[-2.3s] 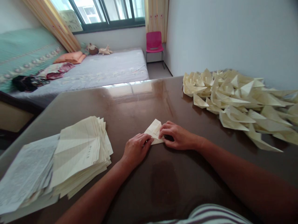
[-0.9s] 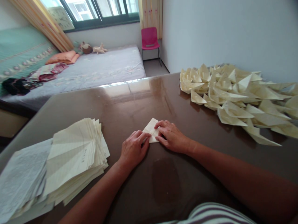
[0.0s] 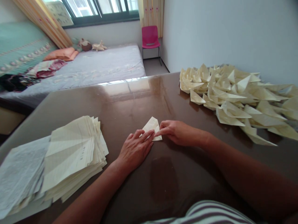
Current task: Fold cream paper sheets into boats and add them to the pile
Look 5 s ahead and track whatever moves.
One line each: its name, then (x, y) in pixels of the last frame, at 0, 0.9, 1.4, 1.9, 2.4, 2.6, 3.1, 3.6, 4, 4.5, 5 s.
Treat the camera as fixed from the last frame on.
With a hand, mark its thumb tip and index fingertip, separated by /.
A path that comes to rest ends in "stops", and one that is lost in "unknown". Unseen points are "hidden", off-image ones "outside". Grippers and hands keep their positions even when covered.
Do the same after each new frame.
folded cream paper sheet: (152, 128) (152, 127) (147, 142) (155, 141) (152, 136) (152, 136) (151, 135) (150, 135) (152, 136) stops
left hand: (152, 143)/(156, 135) (152, 142)/(155, 136) (144, 135)/(149, 126) (146, 140)/(148, 132) (152, 149)/(150, 138) (150, 147)/(150, 138) (151, 148)/(150, 137) (148, 144)/(149, 141) (144, 142)/(146, 143) (143, 136)/(143, 138) (143, 136)/(144, 133)
right hand: (166, 134)/(156, 137) (160, 142)/(157, 138) (156, 139)/(153, 138) (157, 137)/(153, 135) (157, 148)/(151, 135) (158, 148)/(152, 135) (157, 143)/(154, 137) (157, 141)/(153, 137) (161, 135)/(158, 138) (161, 128)/(162, 130) (160, 126)/(163, 127)

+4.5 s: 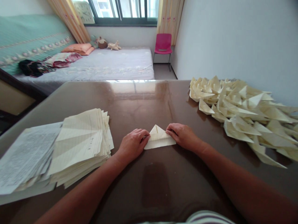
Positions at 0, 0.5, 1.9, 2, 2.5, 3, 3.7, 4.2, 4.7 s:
folded cream paper sheet: (158, 138) (159, 137) (159, 136) (159, 136) (158, 135) (159, 135) (157, 140) (157, 146) (157, 144)
left hand: (149, 136)/(148, 138) (149, 137)/(150, 134) (150, 145)/(155, 137) (149, 146)/(153, 137) (148, 146)/(154, 138) (149, 146)/(154, 138) (151, 140)/(153, 131) (152, 142)/(155, 126) (151, 138)/(154, 127)
right hand: (168, 131)/(168, 134) (166, 129)/(169, 131) (173, 142)/(168, 138) (173, 142)/(168, 137) (168, 142)/(164, 138) (167, 133)/(171, 132) (164, 137)/(164, 133) (163, 139)/(163, 134) (164, 136)/(163, 137)

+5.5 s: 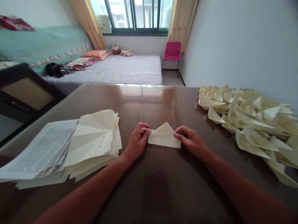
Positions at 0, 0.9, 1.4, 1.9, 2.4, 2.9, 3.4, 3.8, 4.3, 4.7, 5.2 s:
left hand: (151, 131)/(150, 130) (155, 133)/(156, 130) (154, 133)/(153, 135) (156, 136)/(156, 138) (155, 133)/(151, 141) (160, 144)/(163, 134) (152, 136)/(155, 134) (152, 134)/(153, 131) (154, 142)/(154, 143) (154, 138)/(154, 141) (154, 133)/(154, 133)
right hand: (174, 134)/(175, 136) (175, 134)/(176, 136) (174, 136)/(174, 140) (176, 133)/(179, 139) (176, 132)/(180, 140) (174, 144)/(169, 140) (174, 137)/(177, 124) (178, 135)/(176, 134) (175, 145)/(173, 139) (174, 139)/(171, 140) (174, 135)/(173, 136)

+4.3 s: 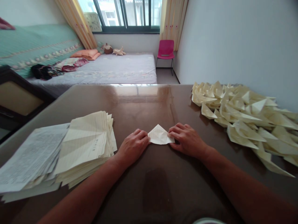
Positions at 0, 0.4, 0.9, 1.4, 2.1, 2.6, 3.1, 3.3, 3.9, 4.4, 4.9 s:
folded cream paper sheet: (159, 136) (158, 132) (158, 132) (158, 132) (158, 132) (158, 132) (155, 136) (155, 137) (154, 140) (156, 135) (155, 136)
left hand: (149, 141)/(150, 142) (149, 138)/(150, 140) (149, 133)/(149, 133) (153, 141)/(159, 135) (148, 144)/(152, 138) (150, 137)/(150, 136) (150, 140)/(150, 130) (151, 141)/(149, 134) (152, 143)/(149, 128) (153, 139)/(151, 140) (153, 138)/(152, 139)
right hand: (170, 142)/(169, 137) (169, 137)/(166, 138) (169, 133)/(168, 134) (168, 135)/(164, 133) (174, 141)/(171, 141) (167, 138)/(165, 140) (165, 139)/(164, 140) (165, 139)/(165, 140) (165, 139)/(165, 140) (167, 135)/(164, 131) (167, 135)/(161, 132)

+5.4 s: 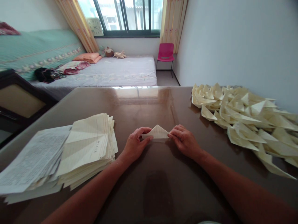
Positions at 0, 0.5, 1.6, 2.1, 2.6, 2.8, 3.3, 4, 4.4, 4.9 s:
folded cream paper sheet: (158, 133) (159, 130) (160, 131) (160, 133) (158, 132) (161, 141) (163, 144) (161, 142) (161, 147) (162, 143)
left hand: (151, 137)/(151, 133) (146, 130)/(146, 129) (151, 135)/(148, 142) (150, 134)/(145, 144) (149, 133)/(139, 144) (154, 138)/(143, 150) (162, 150)/(156, 149) (157, 148)/(154, 151) (156, 146)/(155, 143) (153, 145)/(156, 144)
right hand: (170, 135)/(171, 141) (172, 133)/(172, 139) (172, 132)/(175, 140) (170, 133)/(176, 142) (170, 133)/(172, 134) (163, 152)/(160, 129) (159, 158)/(157, 135) (166, 146)/(159, 133) (165, 147)/(158, 135) (171, 141)/(168, 141)

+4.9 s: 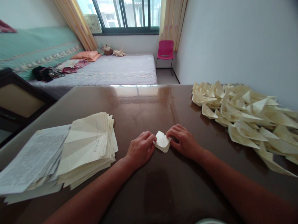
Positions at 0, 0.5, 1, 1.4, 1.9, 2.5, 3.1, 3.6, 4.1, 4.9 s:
left hand: (153, 144)/(156, 143) (160, 150)/(163, 149) (159, 148)/(163, 145) (156, 147)/(157, 143) (159, 149)/(162, 139) (160, 151)/(161, 135) (154, 148)/(157, 145) (155, 143)/(156, 143) (154, 138)/(156, 133) (155, 145)/(161, 138)
right hand: (172, 140)/(168, 140) (168, 140)/(165, 137) (165, 142)/(161, 136) (167, 138)/(164, 138) (168, 139)/(167, 140) (168, 139)/(166, 140) (169, 143)/(168, 143) (167, 139)/(165, 141) (165, 135)/(166, 135) (168, 135)/(164, 137)

